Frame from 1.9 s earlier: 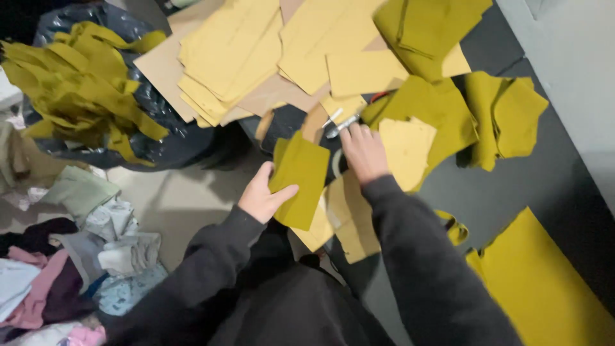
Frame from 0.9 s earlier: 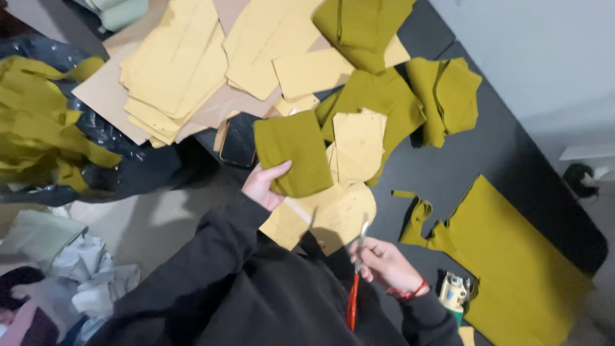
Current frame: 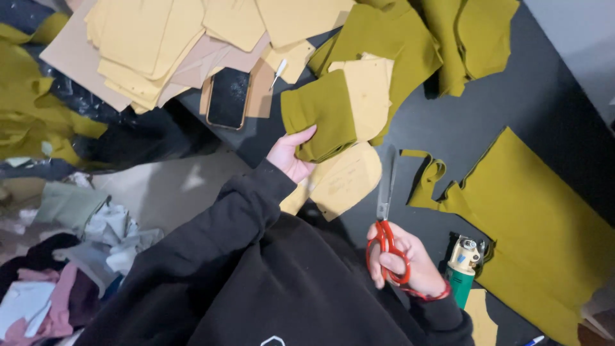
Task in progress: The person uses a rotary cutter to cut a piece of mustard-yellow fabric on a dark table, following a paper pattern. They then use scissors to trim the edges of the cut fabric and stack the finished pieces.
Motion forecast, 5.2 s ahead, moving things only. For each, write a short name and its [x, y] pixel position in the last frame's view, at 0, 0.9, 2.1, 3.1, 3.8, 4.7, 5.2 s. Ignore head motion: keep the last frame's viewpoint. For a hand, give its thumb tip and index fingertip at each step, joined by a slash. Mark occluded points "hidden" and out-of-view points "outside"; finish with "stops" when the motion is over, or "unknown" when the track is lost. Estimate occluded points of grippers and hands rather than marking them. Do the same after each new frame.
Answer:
red-handled scissors: [383, 219] [363, 207] [371, 210] [373, 214] [377, 213] [387, 204] [427, 231]
folded mustard fabric piece with rounded corner: [319, 115] [329, 118] [340, 144] [342, 163] [346, 178] [352, 187] [402, 180]
left hand: [310, 127]/[322, 115] [318, 140]/[328, 119] [328, 169]/[340, 145] [332, 187]/[344, 156] [332, 196]/[343, 171] [329, 204]/[346, 173] [368, 194]/[385, 178]
right hand: [382, 255]/[369, 238] [401, 240]/[335, 221] [401, 234]/[349, 227] [403, 246]/[354, 234] [407, 246]/[358, 232] [430, 235]/[368, 218] [421, 240]/[406, 233]

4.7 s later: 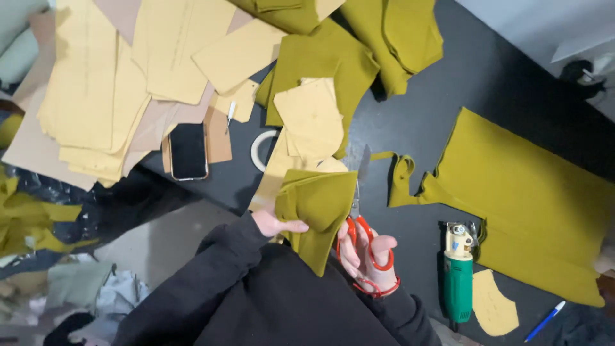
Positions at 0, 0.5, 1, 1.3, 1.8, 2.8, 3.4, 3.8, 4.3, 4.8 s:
red-handled scissors: [356, 217] [411, 230] [383, 257] [384, 242] [391, 241] stops
green electric rotary cutter: [458, 273] [458, 273] [458, 273] [458, 273] [466, 262] [495, 323] [491, 308] [493, 300] [497, 289] [512, 281]
folded mustard fabric piece with rounded corner: [315, 211] [359, 192] [391, 52] [403, 79] hidden hidden hidden hidden hidden hidden
small curved paper pattern: [494, 305] [494, 305] [494, 305] [494, 305] [494, 305] [479, 303] [524, 316] stops
left hand: [306, 229]/[316, 195] [340, 210]/[354, 190] [373, 87]/[362, 50] [383, 180]/[392, 151] [437, 260]/[440, 249] [461, 297]/[470, 287] [495, 259]/[515, 229] stops
right hand: [395, 241]/[340, 236] [403, 242]/[390, 238] [376, 274]/[390, 260] [388, 267]/[397, 249] [454, 277]/[485, 261] [490, 319]/[496, 316] [485, 300]/[491, 300] [492, 288]/[492, 291] [504, 278]/[494, 280] [526, 270]/[508, 273]

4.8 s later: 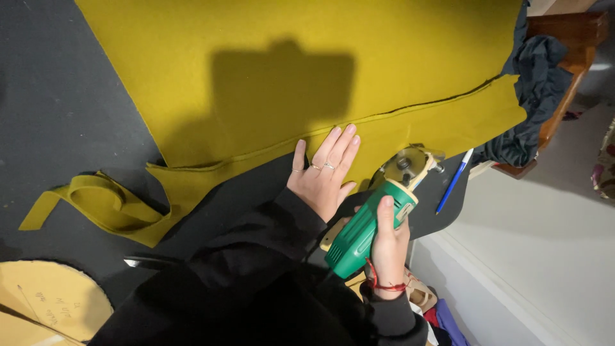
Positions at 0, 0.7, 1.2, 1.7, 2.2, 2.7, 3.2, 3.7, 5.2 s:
green electric rotary cutter: [382, 211] [426, 203] [446, 184] [447, 170] [449, 160] [477, 113] [463, 102] [439, 104] [369, 129]
small curved mustard fabric piece: hidden hidden hidden hidden hidden hidden [355, 125] [347, 122] [341, 148]
left hand: [354, 185]/[355, 138] [356, 186]/[357, 139] [357, 188]/[363, 150] [380, 190]/[380, 168] [380, 183]/[384, 161] [390, 176]/[388, 165] [384, 175]/[384, 165] [379, 176]/[378, 165] [350, 204]/[342, 182]
right hand: [389, 198]/[378, 197] [415, 210]/[421, 197] [434, 198]/[438, 176] [432, 184]/[440, 168] [434, 173]/[438, 156] [486, 143]/[477, 102] [481, 132]/[464, 96] [462, 133]/[444, 96] [400, 154]/[371, 119]

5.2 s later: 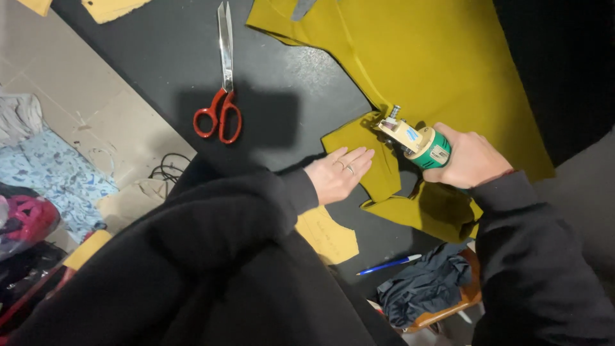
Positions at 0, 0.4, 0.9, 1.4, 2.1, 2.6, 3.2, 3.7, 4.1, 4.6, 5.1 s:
red-handled scissors: [226, 85] [226, 85] [226, 85] [226, 85] [226, 85] [226, 85] [226, 85] [226, 85] [226, 85] [224, 88] [142, 91]
green electric rotary cutter: [425, 147] [423, 142] [413, 136] [405, 133] [386, 129] [378, 125] [400, 151] [418, 183] [403, 205] [410, 209] [410, 209]
small curved mustard fabric piece: [370, 154] [360, 159] [352, 161] [348, 164] [343, 167] [340, 169] [333, 168] [330, 181] [291, 148] outside outside
left hand: [348, 180]/[367, 159] [332, 171]/[354, 159] [322, 166]/[340, 162] [321, 167]/[338, 167] [314, 170]/[327, 167] [305, 168]/[325, 161] [293, 182]/[314, 174] [362, 150]/[368, 146] [263, 152]/[269, 131] outside outside
right hand: [427, 176]/[433, 143] [420, 170]/[424, 133] [410, 166]/[410, 127] [401, 165]/[397, 123] [387, 162]/[382, 120] [377, 160]/[373, 118] [382, 192]/[398, 153] [397, 209]/[436, 212] [382, 206]/[421, 211] [210, 125]/[236, 107] [129, 157]/[136, 134]

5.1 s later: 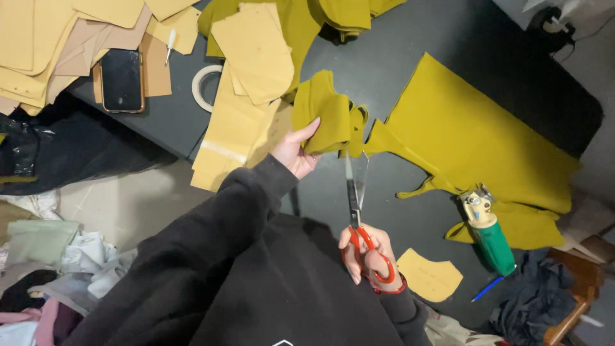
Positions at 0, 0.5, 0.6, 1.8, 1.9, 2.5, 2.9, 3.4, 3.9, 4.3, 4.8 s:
red-handled scissors: [356, 221] [354, 222] [354, 221] [375, 200] [377, 200] [412, 178] [405, 132] [387, 53] outside [391, 96] [365, 175]
small curved mustard fabric piece: [322, 113] [320, 116] [319, 116] [337, 148] [335, 148] [334, 143] [320, 126] [323, 114] [289, 85] [314, 55] outside
left hand: [313, 121]/[326, 112] [311, 125]/[323, 115] [311, 125]/[323, 114] [336, 162]/[347, 138] [335, 161]/[345, 136] [329, 155]/[337, 133] [322, 144]/[328, 122] [290, 98]/[327, 98] [283, 81]/[285, 67] [310, 46]/[311, 30] outside
right hand: [377, 253]/[343, 244] [378, 260]/[342, 243] [378, 256]/[341, 241] [404, 242]/[346, 215] [392, 239]/[349, 220] [365, 201]/[388, 187] [357, 160]/[381, 150] [342, 108]/[361, 96] outside [369, 117]/[376, 116] [351, 195]/[358, 190]

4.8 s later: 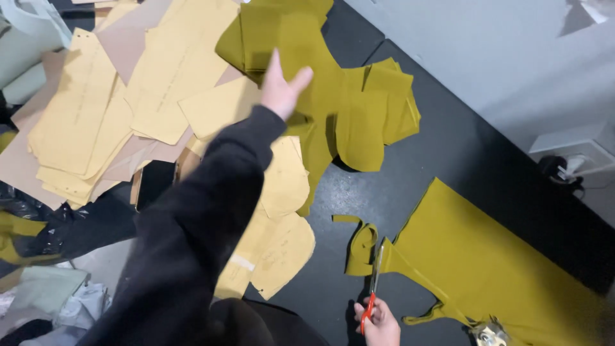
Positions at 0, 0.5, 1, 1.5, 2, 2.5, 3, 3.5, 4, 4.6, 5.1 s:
red-handled scissors: [373, 290] [368, 292] [373, 289] [380, 289] [367, 316] stops
small curved mustard fabric piece: [303, 58] [282, 149] [298, 190] [323, 198] [343, 261] [360, 277] [361, 281] [361, 281] [356, 252] [275, 48] [276, 56]
rectangular mustard fabric stack: [269, 126] [269, 126] [269, 126] [269, 126] [269, 126] [273, 142] [254, 96] [280, 151] [284, 136] stops
rounded pocket paper patterns: [285, 178] [285, 178] [307, 211] [333, 243] [331, 238] stops
long taped paper pattern: [245, 255] [245, 255] [246, 257] [286, 270] [262, 261] stops
half-round paper pattern: [285, 252] [285, 252] [285, 252] [291, 285] stops
left hand: [308, 71]/[286, 42] [281, 146]/[289, 135] [297, 188]/[289, 175] [321, 209]/[320, 187] [295, 210]/[297, 194] [259, 142]/[252, 145] [243, 112]/[242, 98] [274, 195]/[283, 178] [310, 169]/[314, 161] [267, 44]/[253, 17] [352, 163]/[367, 155]
right hand: [358, 306]/[365, 300] [355, 307]/[364, 301] [358, 307]/[366, 303] [367, 315]/[384, 299] [341, 280]/[347, 267] [360, 293]/[364, 283] [361, 295]/[366, 284] [360, 298]/[364, 289] [357, 263]/[362, 255] [378, 254]/[392, 235] [388, 282]/[397, 266]

